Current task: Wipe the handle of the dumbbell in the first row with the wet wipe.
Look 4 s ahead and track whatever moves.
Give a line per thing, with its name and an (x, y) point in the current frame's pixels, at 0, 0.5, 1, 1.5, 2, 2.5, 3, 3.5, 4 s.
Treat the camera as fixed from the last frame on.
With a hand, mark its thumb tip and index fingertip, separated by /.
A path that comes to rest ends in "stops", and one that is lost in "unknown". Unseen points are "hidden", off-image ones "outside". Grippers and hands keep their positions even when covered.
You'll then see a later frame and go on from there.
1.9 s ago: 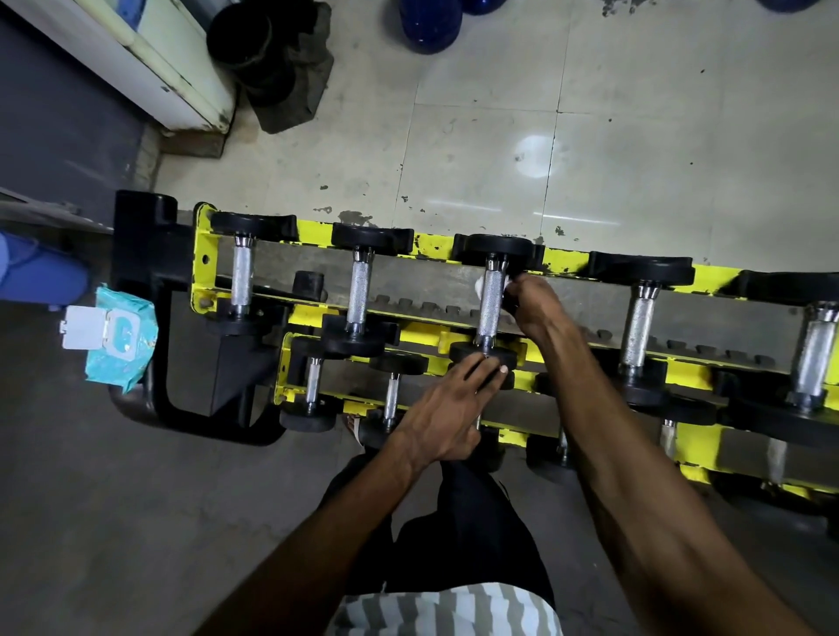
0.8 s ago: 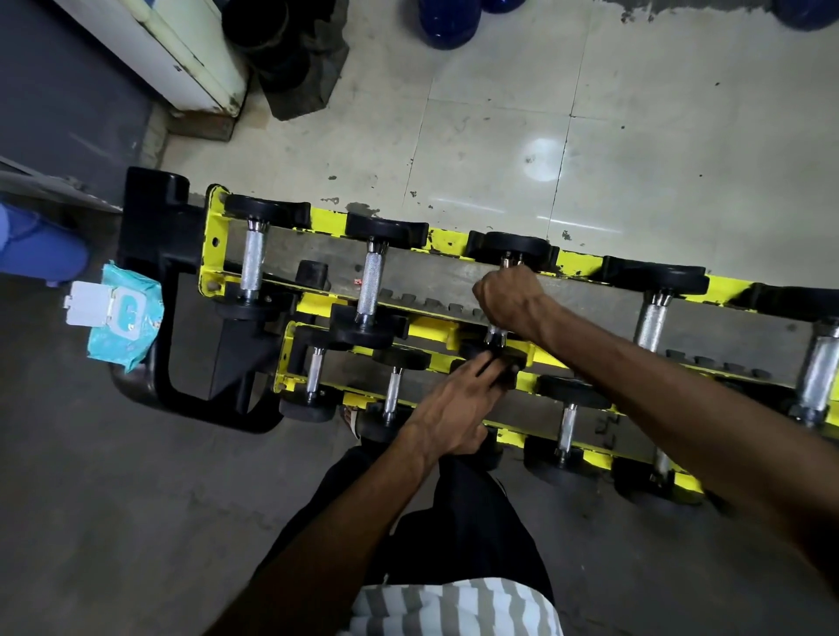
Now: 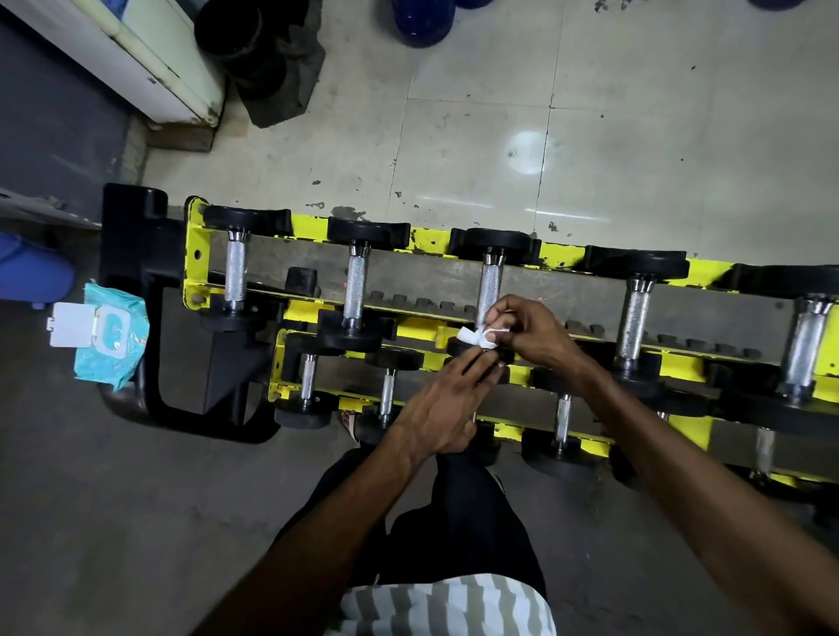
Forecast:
white wet wipe: (476, 337) (494, 334) (500, 325) (493, 317) (476, 292) (504, 271) (504, 302) (640, 364) (647, 323)
left hand: (467, 421)/(496, 362) (469, 420)/(497, 360) (469, 425)/(493, 363) (467, 428)/(492, 364) (471, 425)/(495, 360) (470, 426)/(495, 360) (473, 426)/(496, 360) (607, 458)/(640, 394) (620, 457)/(649, 391)
right hand: (489, 338)/(488, 326) (496, 339)/(508, 325) (503, 329)/(495, 321) (497, 314)/(496, 311) (501, 300)/(482, 302) (505, 280)/(508, 276) (502, 306)/(512, 300) (639, 367)/(656, 370) (643, 329)/(664, 328)

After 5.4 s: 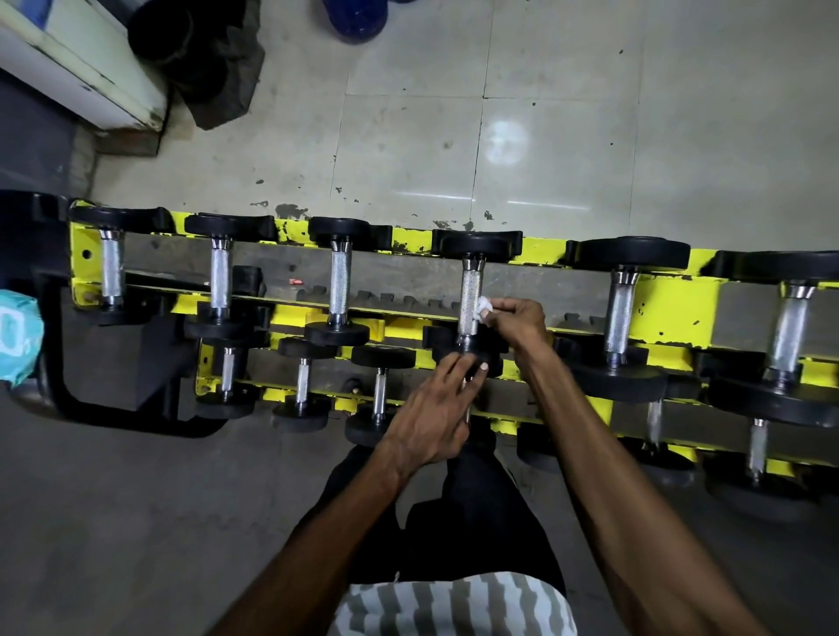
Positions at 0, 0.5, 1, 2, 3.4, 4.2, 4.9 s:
white wet wipe: (484, 308) (478, 292) (472, 273) (464, 342) hidden (486, 278) (472, 315)
right hand: (479, 320)/(480, 307) (496, 283)/(493, 273) (477, 284)/(475, 273) (475, 333)/(462, 328) (489, 310)/(479, 320) (494, 284)/(495, 271) (467, 311)/(486, 309)

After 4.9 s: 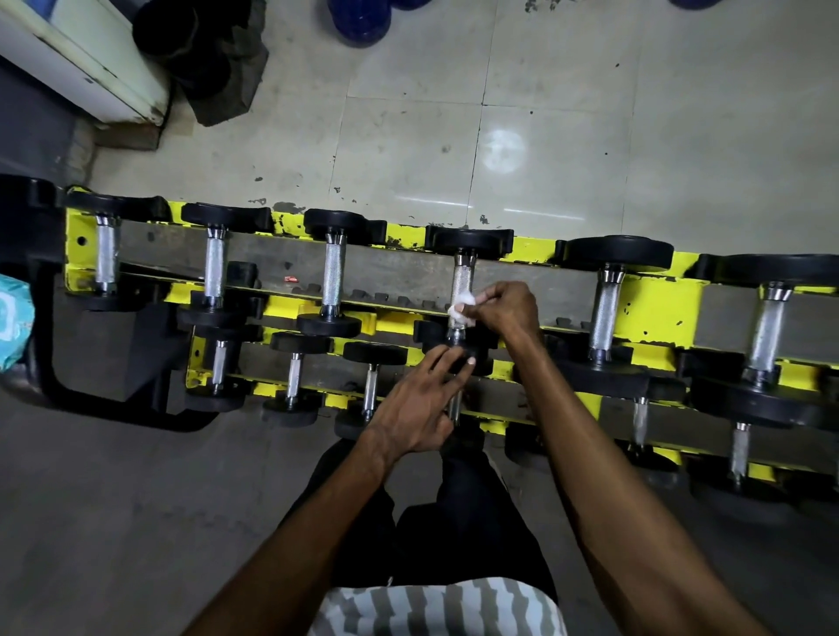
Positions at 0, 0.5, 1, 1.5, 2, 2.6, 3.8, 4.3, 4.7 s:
white wet wipe: (461, 309) (468, 328) (518, 319) (610, 348) (622, 281) (609, 276) (617, 299) (606, 342) (587, 292)
left hand: (447, 419)/(468, 356) (447, 422)/(468, 357) (474, 423)/(495, 368) (582, 449)/(616, 384) (606, 457)/(626, 395) (610, 456)/(629, 394) (613, 457)/(632, 388) stops
right hand: (457, 306)/(475, 304) (471, 330)/(470, 322) (512, 328)/(529, 320) (594, 354)/(628, 350) (610, 277)/(633, 288) (616, 277)/(633, 279) (626, 307)/(621, 295) (615, 347)/(611, 334) (623, 297)/(633, 294)

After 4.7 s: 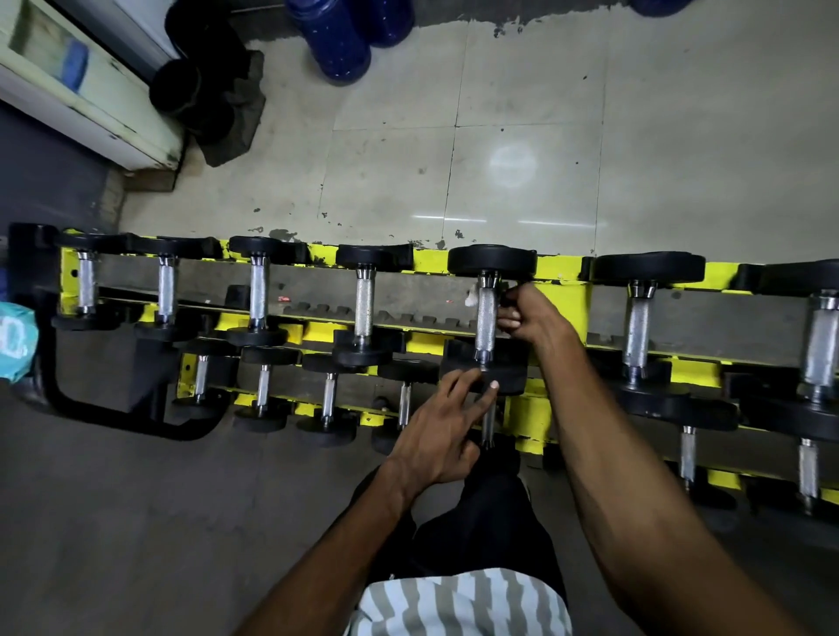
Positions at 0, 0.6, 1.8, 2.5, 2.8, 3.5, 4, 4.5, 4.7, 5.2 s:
white wet wipe: (472, 298) (489, 302) (476, 359) (502, 350) (501, 348) (476, 317) (507, 298) (489, 348) (489, 349) (558, 339)
left hand: (472, 450)/(493, 384) (470, 449)/(492, 387) (466, 448)/(492, 380) (466, 451)/(490, 384) (467, 450)/(490, 384) (469, 448)/(492, 382) (468, 448)/(491, 383) (464, 452)/(490, 385) (467, 451)/(489, 384) (504, 451)/(525, 390)
right hand: (508, 301)/(510, 298) (502, 308)/(496, 296) (481, 355)/(471, 350) (500, 351)/(508, 343) (500, 346)/(501, 343) (510, 326)/(499, 316) (504, 297)/(510, 293) (485, 357)/(496, 349) (484, 355)/(495, 348) (554, 340)/(567, 342)

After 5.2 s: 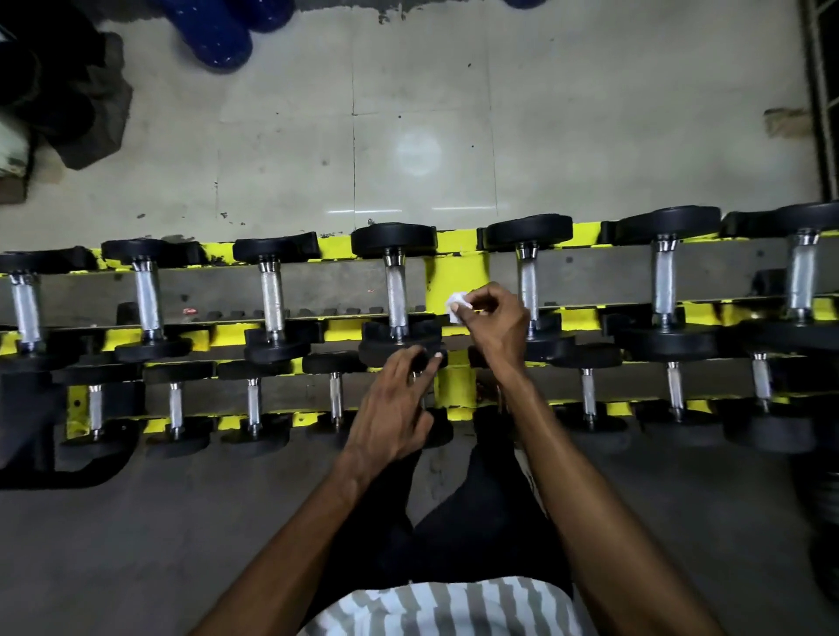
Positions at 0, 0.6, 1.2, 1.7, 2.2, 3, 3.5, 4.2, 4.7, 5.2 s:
white wet wipe: (458, 306) (535, 321) (535, 281) (499, 262) (532, 269) (541, 268) (539, 292) (534, 326) (544, 323) (539, 317)
left hand: (422, 416)/(434, 356) (540, 420)/(555, 360) (547, 421)/(558, 368) (545, 416)/(561, 354) (546, 417)/(560, 354) (551, 419)/(561, 356) (552, 418)/(560, 357) (543, 419)/(557, 356) (549, 420)/(560, 356) (553, 419)/(561, 355)
right hand: (455, 307)/(466, 307) (528, 327)/(545, 318) (531, 283)/(540, 279) (526, 268)/(509, 268) (538, 263)/(540, 265) (541, 265)/(545, 262) (529, 269)/(519, 262) (542, 328)/(537, 326) (550, 325)/(547, 316) (548, 317)/(532, 319)

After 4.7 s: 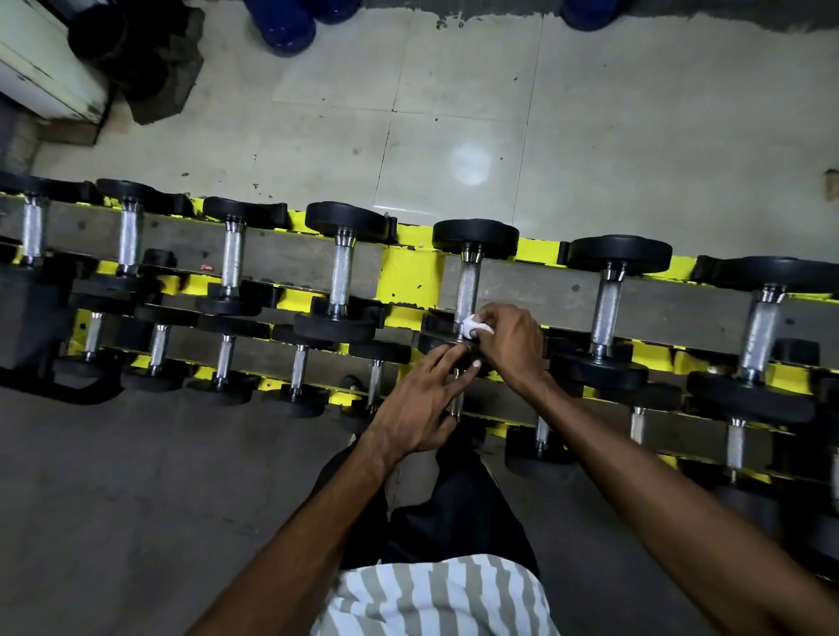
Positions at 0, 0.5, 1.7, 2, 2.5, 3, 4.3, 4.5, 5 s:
white wet wipe: (472, 327) (477, 323) (467, 268) (465, 285) (476, 327) (610, 348) (609, 324) (614, 282) (603, 298)
left hand: (448, 421)/(474, 360) (453, 420)/(475, 360) (449, 420)/(473, 362) (451, 422)/(473, 361) (453, 420)/(476, 362) (591, 448)/(615, 382) (619, 448)/(634, 387) stops
right hand: (477, 330)/(477, 321) (486, 324)/(471, 324) (467, 255)/(480, 260) (464, 280)/(476, 282) (474, 329)/(489, 331) (614, 347)/(630, 350) (613, 321)/(619, 321) (621, 282)/(621, 284) (621, 310)/(605, 291)

